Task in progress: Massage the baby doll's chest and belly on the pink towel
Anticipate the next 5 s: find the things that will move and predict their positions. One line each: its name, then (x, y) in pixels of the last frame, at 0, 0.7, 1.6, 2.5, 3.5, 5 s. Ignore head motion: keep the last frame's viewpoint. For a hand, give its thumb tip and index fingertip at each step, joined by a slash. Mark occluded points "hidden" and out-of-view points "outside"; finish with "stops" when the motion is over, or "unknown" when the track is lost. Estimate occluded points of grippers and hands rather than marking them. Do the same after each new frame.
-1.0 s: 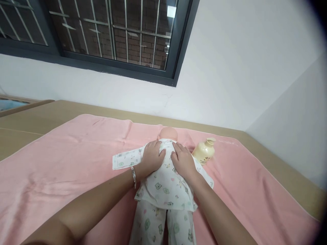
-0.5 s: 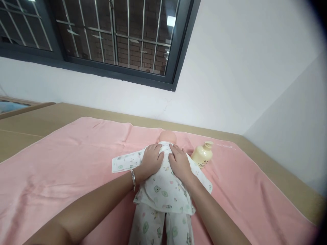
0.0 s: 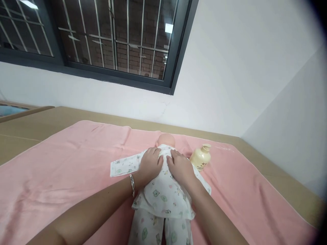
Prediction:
baby doll in white patterned pajamas: (163, 188) (164, 188) (164, 188) (164, 188) (158, 175) (158, 175)
left hand: (161, 156)/(163, 152) (163, 156)/(165, 151) (164, 155)/(165, 152) (158, 153)/(160, 145) (182, 146)/(185, 143) (175, 145)/(203, 160)
right hand: (169, 157)/(169, 152) (170, 156)/(171, 150) (171, 155)/(170, 151) (165, 162)/(164, 152) (225, 157)/(231, 137) (181, 174)/(191, 149)

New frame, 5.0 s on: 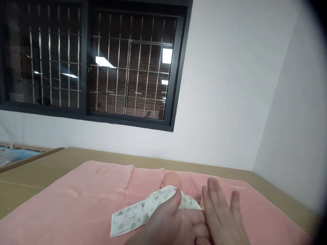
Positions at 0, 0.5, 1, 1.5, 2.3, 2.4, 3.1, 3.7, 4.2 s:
baby doll in white patterned pajamas: (166, 204) (166, 204) (166, 204) (166, 204) outside stops

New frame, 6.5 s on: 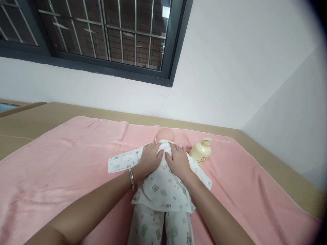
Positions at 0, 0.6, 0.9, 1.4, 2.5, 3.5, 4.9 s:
left hand: (162, 150)/(163, 147) (161, 150)/(160, 153) (161, 149)/(157, 146) (161, 149)/(160, 147) (161, 149)/(159, 151) (162, 150)/(162, 147) (162, 149)/(159, 150)
right hand: (167, 151)/(169, 143) (166, 152)/(170, 152) (166, 152)/(170, 151) (166, 151)/(170, 145) (167, 151)/(168, 149) (167, 151)/(171, 145) (170, 151)/(170, 145)

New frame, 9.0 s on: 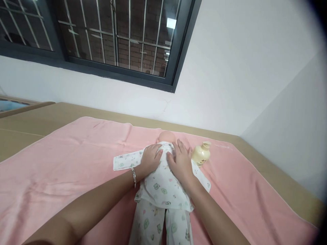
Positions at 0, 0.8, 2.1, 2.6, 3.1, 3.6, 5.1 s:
left hand: (161, 149)/(163, 146) (159, 148)/(163, 146) (185, 134)/(195, 140) (182, 146)/(193, 153) (178, 150)/(190, 155) (176, 145)/(186, 149) unknown
right hand: (170, 152)/(172, 143) (169, 154)/(168, 144) (203, 150)/(200, 141) (207, 145)/(203, 139) (192, 147)/(197, 133) (199, 145)/(201, 140) (142, 230)/(144, 203)

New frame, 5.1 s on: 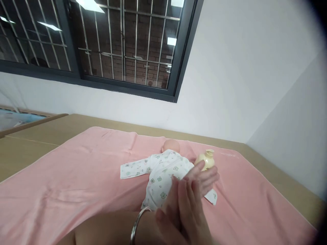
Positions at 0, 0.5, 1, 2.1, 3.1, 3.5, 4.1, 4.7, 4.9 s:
baby doll in white patterned pajamas: (167, 185) (167, 185) (167, 185) (169, 189) (170, 191) (170, 190) stops
right hand: (152, 232)/(154, 204) (193, 207)/(191, 168) (148, 233)/(166, 182) (168, 169)/(163, 161) (174, 162)/(178, 162) (173, 161)/(174, 159) (174, 161)/(176, 159) (175, 161)/(176, 155) (176, 161)/(174, 154)

